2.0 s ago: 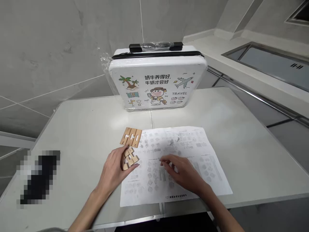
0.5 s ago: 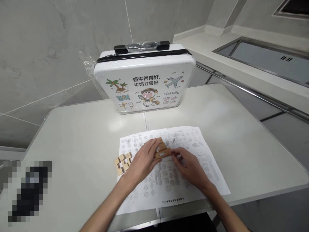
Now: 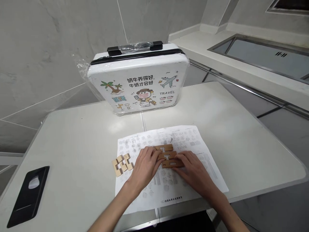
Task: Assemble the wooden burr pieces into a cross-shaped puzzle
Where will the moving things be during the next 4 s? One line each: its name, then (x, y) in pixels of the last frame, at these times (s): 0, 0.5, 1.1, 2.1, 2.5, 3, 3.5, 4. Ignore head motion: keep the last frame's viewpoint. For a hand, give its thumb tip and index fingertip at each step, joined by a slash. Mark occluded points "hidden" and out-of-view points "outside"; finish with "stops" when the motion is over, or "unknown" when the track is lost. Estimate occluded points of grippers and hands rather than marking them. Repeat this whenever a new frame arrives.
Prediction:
dark notched wooden slat: (164, 148) (161, 149) (161, 149) (161, 149) (164, 148) (168, 155) (157, 148) (157, 149)
dark notched wooden slat: (168, 155) (169, 155) (161, 150) (158, 140) stops
dark notched wooden slat: (171, 164) (182, 166) (165, 144) (176, 146) (177, 146) (177, 144) (160, 140) (157, 143)
left hand: (162, 159)/(163, 154) (163, 158)/(163, 163) (155, 156)/(161, 158) (155, 141)/(152, 145) (163, 147)/(159, 145) (165, 154)/(164, 162) (154, 151)/(157, 157) (153, 150)/(156, 157)
right hand: (174, 166)/(175, 160) (188, 170)/(185, 170) (169, 151)/(162, 139) (180, 153)/(175, 152) (182, 153)/(177, 152) (183, 152)/(175, 148) (165, 146)/(157, 135) (162, 151)/(156, 138)

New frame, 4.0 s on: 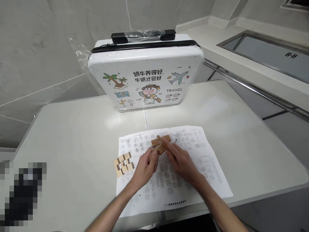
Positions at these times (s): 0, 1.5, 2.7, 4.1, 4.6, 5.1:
dark notched wooden slat: (160, 149) (157, 150) (154, 147) (159, 150) (164, 156) (163, 155)
dark notched wooden slat: (161, 140) (161, 140) (179, 141) (166, 147) (160, 151) (158, 153)
dark notched wooden slat: (163, 143) (157, 149) (154, 144) (154, 146) (165, 152) (166, 154)
left hand: (158, 151)/(160, 157) (157, 153)/(158, 161) (151, 149)/(158, 152) (157, 153)/(163, 154) (163, 167)/(166, 170) (161, 167)/(164, 172)
right hand: (168, 152)/(161, 138) (164, 155)/(159, 144) (181, 139)/(177, 140) (174, 148)/(168, 143) (170, 151)/(169, 151) (168, 155)/(169, 155)

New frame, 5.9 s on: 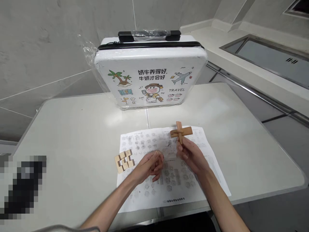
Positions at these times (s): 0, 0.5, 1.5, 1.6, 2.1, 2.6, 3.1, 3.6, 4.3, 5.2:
dark notched wooden slat: (180, 133) (197, 129) stops
dark notched wooden slat: (183, 131) (199, 130) stops
dark notched wooden slat: (177, 133) (194, 131) stops
light notched wooden block: (119, 164) (119, 164) (120, 166) (120, 166) (120, 165) (146, 158) (154, 153) (152, 153) (157, 156) (148, 147)
light notched wooden block: (124, 161) (124, 161) (124, 162) (125, 162) (125, 162) (150, 155) (158, 152) stops
light notched wooden block: (130, 159) (130, 159) (130, 159) (130, 159) (131, 159) (156, 154) (163, 152) (169, 143) (158, 157) (146, 144)
left hand: (159, 153)/(163, 164) (160, 153)/(162, 165) (135, 171)/(126, 151) (133, 171)/(125, 151) (133, 169)/(128, 150) (157, 165)/(155, 144) (162, 164)/(159, 139) (159, 164)/(155, 143) (163, 170)/(159, 147) (155, 156)/(147, 139)
right hand: (182, 138)/(179, 143) (198, 132)/(198, 134) (171, 146)/(171, 149) (170, 146)/(171, 149) (170, 146)/(170, 149) (169, 148)/(169, 150) (160, 162)/(163, 155) (171, 151)/(169, 144) (164, 160)/(162, 154) (159, 162)/(159, 153)

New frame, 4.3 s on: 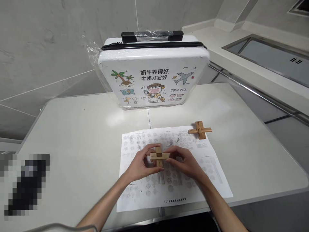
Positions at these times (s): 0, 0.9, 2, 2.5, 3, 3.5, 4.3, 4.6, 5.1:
light notched wooden block: (159, 155) (150, 146) (155, 150) (157, 152) (159, 155) (159, 156) (185, 129) (187, 128) (188, 129)
light notched wooden block: (161, 164) (160, 153) (163, 150) (161, 153) (162, 157) (162, 158) (186, 131) (188, 129) (189, 130)
light notched wooden block: (160, 156) (148, 144) (153, 147) (154, 150) (156, 154) (156, 154) (184, 127) (187, 126) (187, 127)
left hand: (164, 170)/(161, 146) (156, 156)/(149, 139) (161, 159)/(153, 141) (163, 163)/(157, 144) (163, 165)/(161, 146) (164, 168)/(162, 146) (161, 160)/(161, 145) (160, 159)/(162, 148) (160, 158)/(161, 152)
right hand: (166, 160)/(164, 154) (160, 161)/(161, 153) (167, 154)/(162, 146) (166, 156)/(162, 151) (165, 159)/(161, 155) (166, 155)/(164, 154) (185, 131)/(184, 139) (187, 126)/(186, 132) (170, 137)/(172, 143)

